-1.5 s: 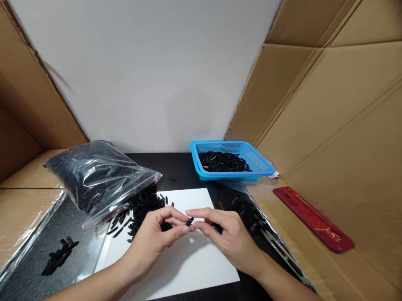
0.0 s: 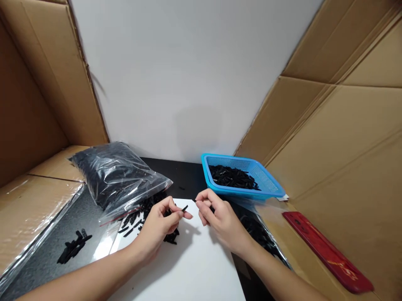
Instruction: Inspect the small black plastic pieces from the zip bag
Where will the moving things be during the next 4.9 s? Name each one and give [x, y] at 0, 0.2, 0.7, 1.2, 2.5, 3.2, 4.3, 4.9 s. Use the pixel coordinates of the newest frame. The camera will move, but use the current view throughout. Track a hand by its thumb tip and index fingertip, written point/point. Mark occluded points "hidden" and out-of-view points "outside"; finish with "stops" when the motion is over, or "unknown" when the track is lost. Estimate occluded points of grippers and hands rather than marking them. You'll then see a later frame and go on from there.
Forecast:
small black plastic piece: [192, 214] [191, 205] [194, 208] [197, 211] hidden hidden hidden hidden
small black plastic piece: [185, 208] [186, 210] [187, 207] [189, 209] [201, 209] hidden hidden hidden
small black plastic piece: hidden hidden hidden hidden hidden [187, 216] [193, 207] [200, 203]
handful of black plastic pieces: hidden hidden [217, 211] [218, 209] [215, 221] [211, 215] [216, 208] [215, 218]
handful of black plastic pieces: [167, 213] [166, 212] [167, 213] [167, 212] [175, 212] [175, 211] [170, 211] [168, 211]
left hand: [186, 212]/[175, 215] [186, 212]/[177, 212] [187, 204]/[187, 207] [188, 202]/[185, 215] [191, 210]/[189, 207] [189, 203]/[185, 210] [187, 202]/[184, 215] [188, 206]/[184, 209]
right hand: [197, 201]/[196, 208] [196, 204]/[194, 210] [197, 207]/[196, 209] [199, 202]/[202, 211] [200, 198]/[207, 210] [191, 212]/[188, 215] [196, 202]/[194, 204] [202, 198]/[203, 203]

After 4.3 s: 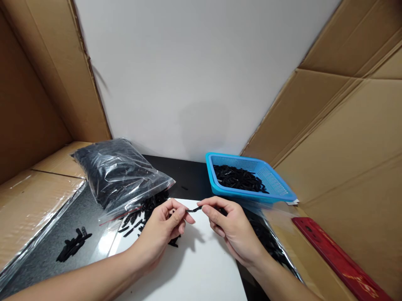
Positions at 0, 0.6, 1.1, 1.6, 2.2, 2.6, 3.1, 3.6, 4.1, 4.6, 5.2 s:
small black plastic piece: [188, 211] [190, 211] [192, 214] [194, 213] [195, 213] [198, 212] hidden hidden hidden hidden hidden
small black plastic piece: hidden hidden hidden hidden hidden hidden [187, 212] [190, 216] [194, 213] [197, 211] hidden
small black plastic piece: hidden hidden hidden hidden hidden hidden hidden hidden [186, 207] [192, 210] [195, 214]
handful of black plastic pieces: [221, 212] [220, 223] [216, 221] [215, 229] [222, 219] [223, 216] [217, 229] [216, 218] [219, 214] [219, 212] [219, 216]
left hand: [189, 204]/[187, 217] [191, 208]/[186, 211] [191, 210]/[184, 217] [195, 215]/[185, 228] [189, 212]/[187, 212] [192, 209]/[196, 210] [194, 213]/[187, 211] [196, 217]/[186, 215] [189, 205]/[188, 211] [194, 210]/[190, 220] [195, 215]/[189, 225]
right hand: [200, 205]/[197, 206] [206, 200]/[207, 205] [195, 215]/[191, 211] [195, 220]/[187, 222] [198, 212]/[196, 218] [201, 210]/[204, 221] [201, 204]/[205, 213] [194, 213]/[189, 214] [198, 209]/[197, 214] [200, 203]/[206, 217] [196, 212]/[194, 211]

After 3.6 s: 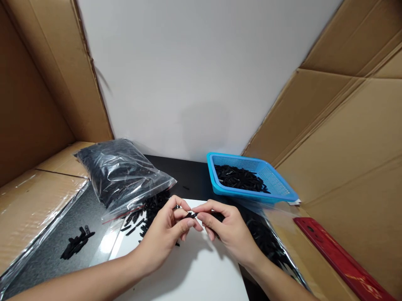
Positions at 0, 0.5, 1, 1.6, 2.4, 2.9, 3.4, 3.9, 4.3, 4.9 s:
small black plastic piece: [192, 215] [196, 211] [199, 209] hidden hidden hidden hidden hidden hidden hidden
small black plastic piece: hidden [188, 206] [194, 209] [197, 212] [201, 210] hidden hidden hidden hidden hidden
handful of black plastic pieces: [217, 217] [221, 213] [221, 211] [220, 215] [223, 210] [223, 219] [217, 214] [222, 210] stops
handful of black plastic pieces: hidden hidden hidden hidden hidden hidden hidden [177, 227] [181, 222] [174, 206]
left hand: [198, 215]/[188, 214] [191, 204]/[190, 210] [195, 208]/[191, 218] [197, 214]/[191, 223] [197, 211]/[191, 213] [196, 211]/[191, 213] [197, 213]/[197, 218] [186, 251]/[180, 226] [184, 220]/[185, 223] [193, 214]/[184, 207]
right hand: [195, 212]/[191, 213] [199, 208]/[199, 213] [202, 202]/[208, 216] [198, 211]/[196, 210] [204, 203]/[207, 213] [210, 195]/[217, 211] [197, 209]/[196, 213] [203, 201]/[208, 211] [203, 201]/[209, 211] [200, 204]/[205, 214]

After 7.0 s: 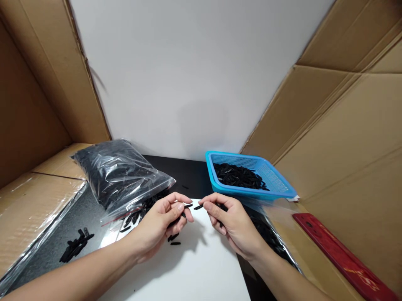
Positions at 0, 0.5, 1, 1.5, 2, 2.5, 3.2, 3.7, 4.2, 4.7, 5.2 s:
small black plastic piece: [188, 206] [190, 207] [192, 208] [193, 210] [195, 210] [205, 213] hidden hidden hidden hidden hidden
small black plastic piece: hidden hidden hidden hidden hidden hidden [190, 216] [195, 213] [197, 213] [199, 210] hidden
small black plastic piece: hidden hidden hidden hidden hidden hidden hidden hidden [187, 221] [190, 213] [195, 216]
handful of black plastic pieces: [222, 208] [222, 209] [221, 210] [221, 221] [219, 213] [226, 209] [214, 223] [223, 219] [224, 214] [225, 212] [225, 216]
handful of black plastic pieces: [174, 221] [174, 224] [175, 225] [174, 227] [173, 229] [177, 227] [178, 221] [179, 218] [177, 217] [174, 217] [172, 216]
left hand: [189, 201]/[192, 205] [190, 202]/[191, 206] [191, 204]/[191, 206] [193, 206]/[192, 208] [192, 215]/[191, 211] [190, 218]/[194, 210] [194, 211]/[194, 207] [186, 227]/[194, 205] [195, 207]/[195, 218] [193, 207]/[195, 209] [196, 213]/[191, 212]
right hand: [201, 201]/[199, 204] [202, 202]/[198, 203] [202, 203]/[198, 205] [204, 201]/[212, 210] [198, 208]/[198, 211] [209, 211]/[209, 218] [195, 218]/[185, 215] [199, 212]/[195, 213] [202, 208]/[200, 214] [202, 206]/[207, 216] [208, 201]/[215, 212]

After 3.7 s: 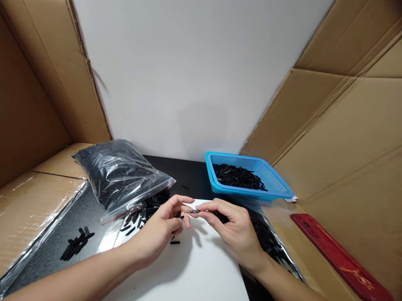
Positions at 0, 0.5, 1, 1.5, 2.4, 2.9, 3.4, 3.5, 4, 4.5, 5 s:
small black plastic piece: hidden [186, 220] [189, 212] [195, 214] [200, 212] hidden hidden hidden hidden hidden hidden
small black plastic piece: hidden hidden hidden hidden hidden hidden [189, 216] [189, 217] [194, 212] [198, 209] hidden
handful of black plastic pieces: [222, 217] [223, 213] [224, 211] [224, 215] [223, 211] [222, 219] [216, 223] [216, 224] [222, 217] [225, 212] [227, 215]
left hand: [186, 225]/[194, 205] [194, 206]/[194, 217] [193, 207]/[195, 208] [196, 212]/[191, 211] [192, 209]/[197, 211] [191, 203]/[193, 218] [189, 203]/[193, 203] [191, 204]/[193, 203] [176, 230]/[186, 203] [198, 216]/[195, 211] [196, 212]/[188, 213]
right hand: [199, 211]/[194, 212] [201, 207]/[199, 213] [202, 205]/[206, 215] [207, 201]/[214, 211] [202, 206]/[205, 215] [211, 197]/[217, 212] [194, 219]/[189, 214] [194, 218]/[188, 215] [200, 208]/[199, 216] [202, 203]/[206, 215] [215, 193]/[221, 209]

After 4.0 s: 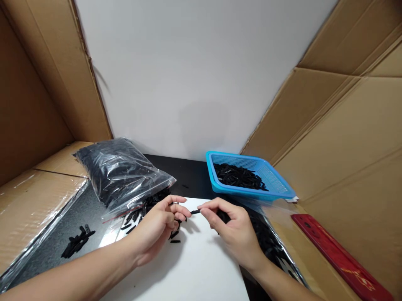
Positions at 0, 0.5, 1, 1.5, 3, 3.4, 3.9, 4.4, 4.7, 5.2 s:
small black plastic piece: hidden hidden hidden hidden [192, 214] [192, 217] [199, 215] [203, 215] hidden hidden
small black plastic piece: hidden hidden hidden hidden hidden hidden [192, 220] [194, 213] [196, 212] [197, 216]
handful of black plastic pieces: [223, 217] [226, 211] [228, 214] [222, 214] [217, 229] [217, 224] [224, 223] [225, 221] [223, 228] [220, 226]
handful of black plastic pieces: [178, 220] hidden hidden hidden [179, 212] [177, 211] [175, 213] stops
left hand: [177, 229]/[186, 202] [198, 215]/[196, 210] [197, 211]/[189, 212] [191, 209]/[195, 211] [195, 210]/[194, 205] [192, 208]/[192, 207] [195, 213]/[194, 214] [196, 213]/[193, 212] [197, 213]/[194, 214] [196, 216]/[195, 217]
right hand: [200, 207]/[199, 215] [203, 203]/[207, 215] [216, 192]/[222, 209] [199, 209]/[197, 215] [205, 208]/[210, 221] [197, 216]/[193, 217] [202, 213]/[201, 217] [208, 208]/[210, 221] [213, 205]/[217, 221] [200, 217]/[196, 216]

